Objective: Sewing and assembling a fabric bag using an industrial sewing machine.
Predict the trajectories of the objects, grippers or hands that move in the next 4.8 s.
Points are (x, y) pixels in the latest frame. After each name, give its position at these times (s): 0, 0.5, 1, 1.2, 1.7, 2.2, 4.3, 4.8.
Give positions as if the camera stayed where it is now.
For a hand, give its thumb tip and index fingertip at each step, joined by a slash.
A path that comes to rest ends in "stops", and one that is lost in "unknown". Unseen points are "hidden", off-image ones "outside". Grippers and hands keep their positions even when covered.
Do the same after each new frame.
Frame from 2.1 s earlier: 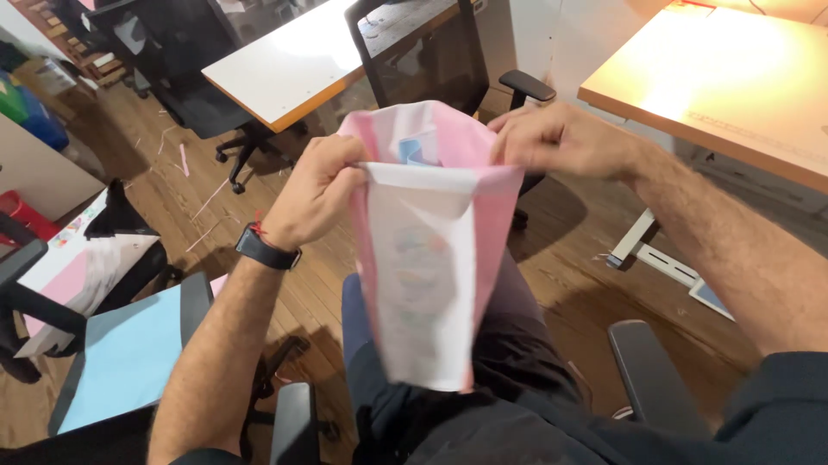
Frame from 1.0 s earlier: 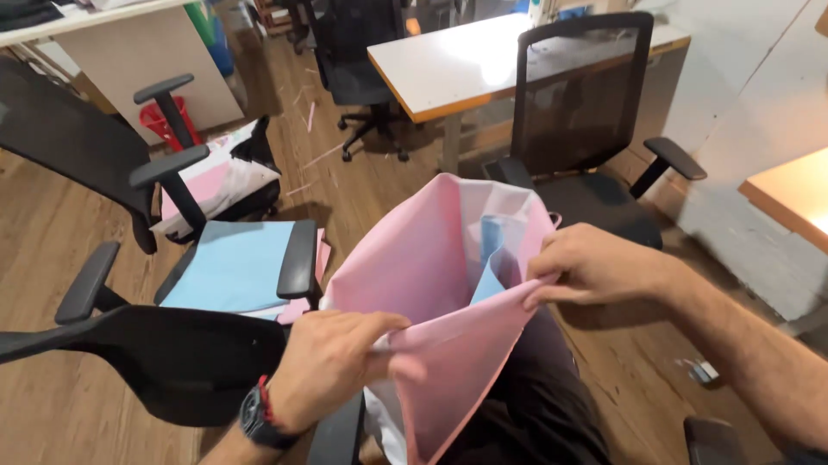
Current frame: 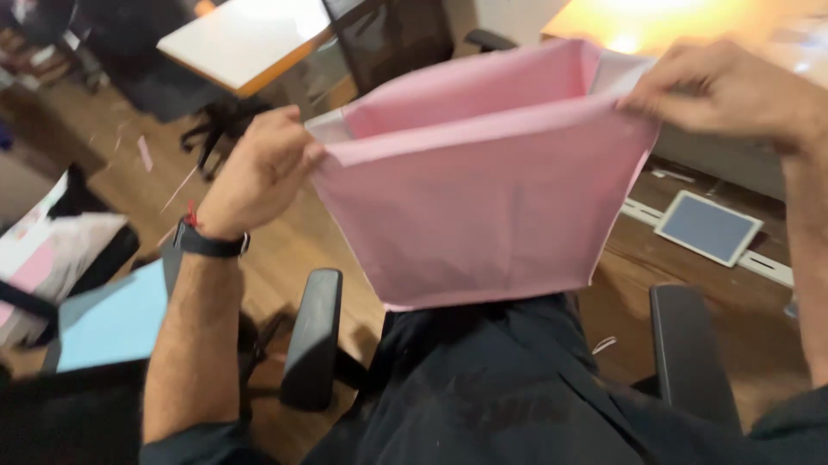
pink and white fabric bag: (479, 181) (536, 191) (546, 199) (539, 189) (491, 176) (510, 200) (467, 219) (428, 229)
left hand: (323, 153)/(315, 159) (446, 165)/(424, 160) (405, 172)/(386, 165) (404, 173)/(377, 170) (607, 189)/(569, 166) (514, 99)/(490, 95) (405, 334)/(385, 319) (388, 346)/(360, 333)
right hand: (639, 98)/(632, 95) (708, 177)/(696, 177) (721, 186)/(712, 176) (723, 194)/(712, 185) (613, 171)/(616, 163) (599, 92)/(605, 79) (599, 268)/(602, 257) (567, 270)/(573, 257)

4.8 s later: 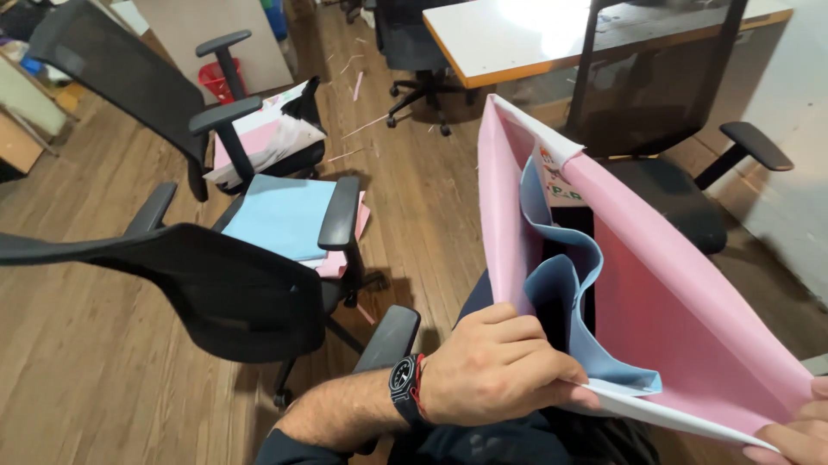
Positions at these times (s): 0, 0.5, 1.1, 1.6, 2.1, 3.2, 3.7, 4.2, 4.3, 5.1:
pink and white fabric bag: (627, 310) (568, 303) (501, 278) (536, 254) (551, 250) (801, 318) outside (825, 356) outside (787, 320)
left hand: (588, 409)/(568, 380) (554, 396)/(521, 375) (479, 353)/(489, 343) unknown
right hand: (746, 444)/(761, 435) (709, 394)/(722, 376) (653, 341)/(662, 332) (622, 334)/(630, 320) (625, 339)/(628, 320) outside outside outside outside outside

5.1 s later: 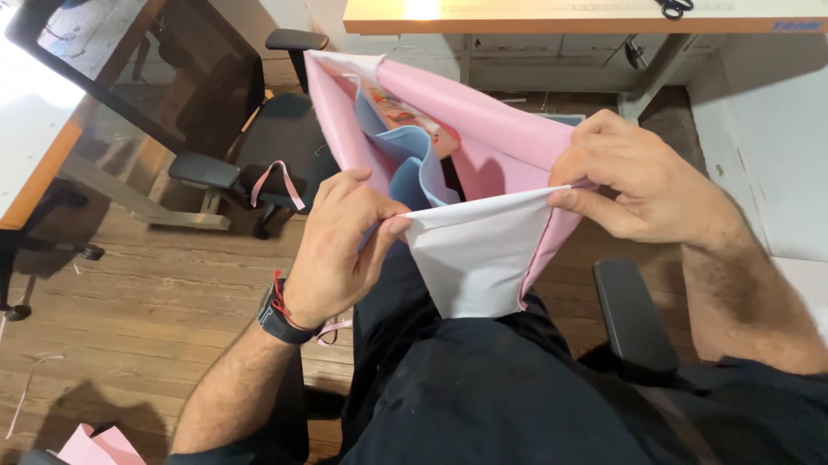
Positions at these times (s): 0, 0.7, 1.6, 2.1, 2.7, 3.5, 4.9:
pink and white fabric bag: (446, 187) (350, 226) (190, 354) (171, 431) (202, 401) (368, 199) (444, 34)
left hand: (406, 217)/(400, 216) (304, 262)/(297, 262) (259, 361)/(226, 349) outside outside (280, 46)/(262, 52) outside
right hand: (551, 202)/(552, 191) (437, 196)/(430, 185) (270, 337)/(265, 327) (254, 362)/(237, 356) (182, 230)/(176, 227) (428, 80)/(424, 77) (509, 27)/(505, 39)

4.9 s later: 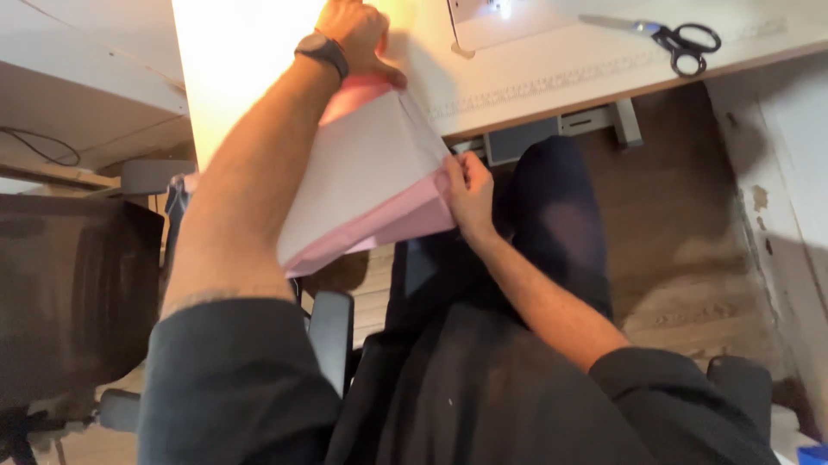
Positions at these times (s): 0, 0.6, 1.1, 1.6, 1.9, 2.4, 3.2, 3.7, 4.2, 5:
pink and white fabric bag: (362, 181) (322, 147) (332, 144) (325, 110) (310, 88) (316, 107) (316, 98) (315, 88) (327, 91) (302, 86)
left hand: (399, 84)/(372, 53) (408, 111)/(402, 76) (419, 100)/(405, 56) (430, 52)/(397, 33) (430, 35)/outside (445, 75)/outside (443, 79)/(426, 6) (438, 79)/outside (440, 81)/outside (440, 86)/outside
right hand: (448, 156)/(446, 168) (456, 150)/(453, 164) (455, 146)/(448, 154) (455, 64)/(459, 72) (456, 62)/(454, 83) (451, 111)/(465, 138) (452, 138)/(449, 94) (452, 146)/(449, 95) (449, 150)/(449, 96) (441, 160)/(447, 98)

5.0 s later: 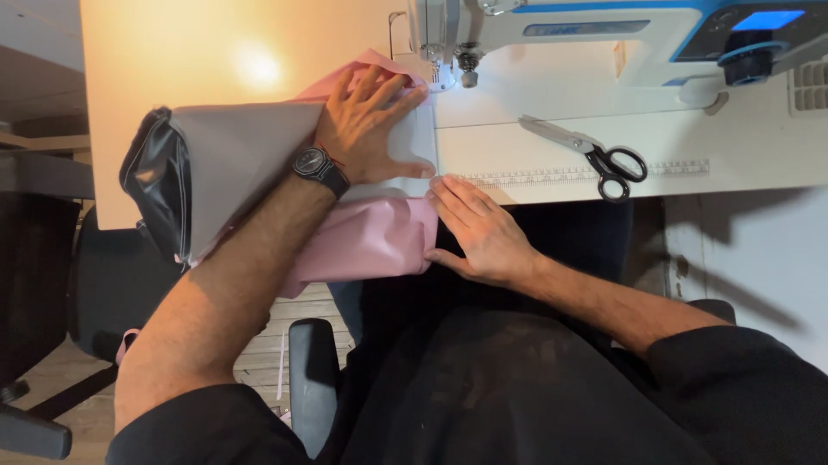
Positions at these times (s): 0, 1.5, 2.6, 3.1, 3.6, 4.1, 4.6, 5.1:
pink and white fabric bag: (285, 174) (276, 171) (262, 137) (260, 141) (268, 142) (263, 136) (273, 137) (273, 133)
left hand: (428, 177)/(422, 87) (425, 172)/(420, 80) (416, 150)/(405, 64) (414, 153)/(403, 64) (418, 155)/(404, 67) (429, 152)/(409, 53) (433, 158)/(407, 47) (428, 152)/(400, 50)
right hand: (428, 255)/(436, 194) (728, 215)/(739, 170) (422, 222)/(425, 164) (423, 224)/(425, 167) (424, 225)/(428, 168) (424, 215)/(429, 163) (436, 225)/(430, 168) (638, 142)/(665, 99)

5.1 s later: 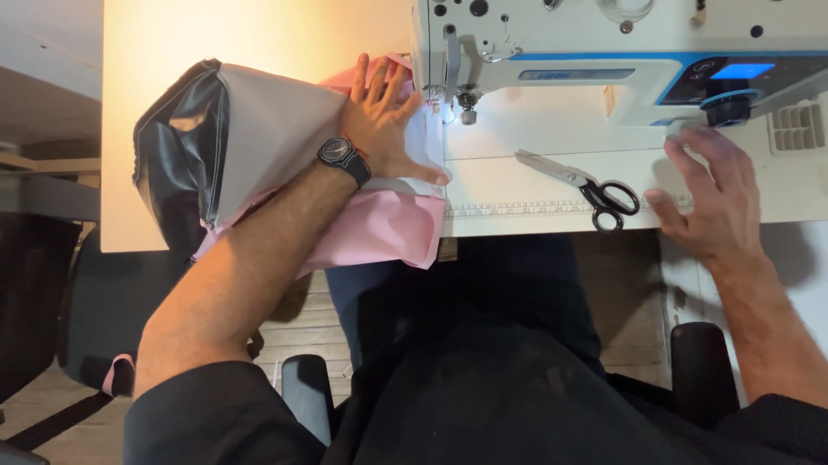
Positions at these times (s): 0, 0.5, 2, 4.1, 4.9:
pink and white fabric bag: (291, 161) (293, 166) (290, 156) (290, 134) (290, 162)
left hand: (440, 186)/(418, 88) (438, 185)/(418, 88) (438, 185)/(419, 95) (421, 168)/(421, 93) (202, 264)/(200, 253)
right hand: (644, 186)/(671, 148) (630, 193)/(677, 138) (632, 188)/(654, 164) (447, 251)/(441, 192) (437, 288)/(435, 256)

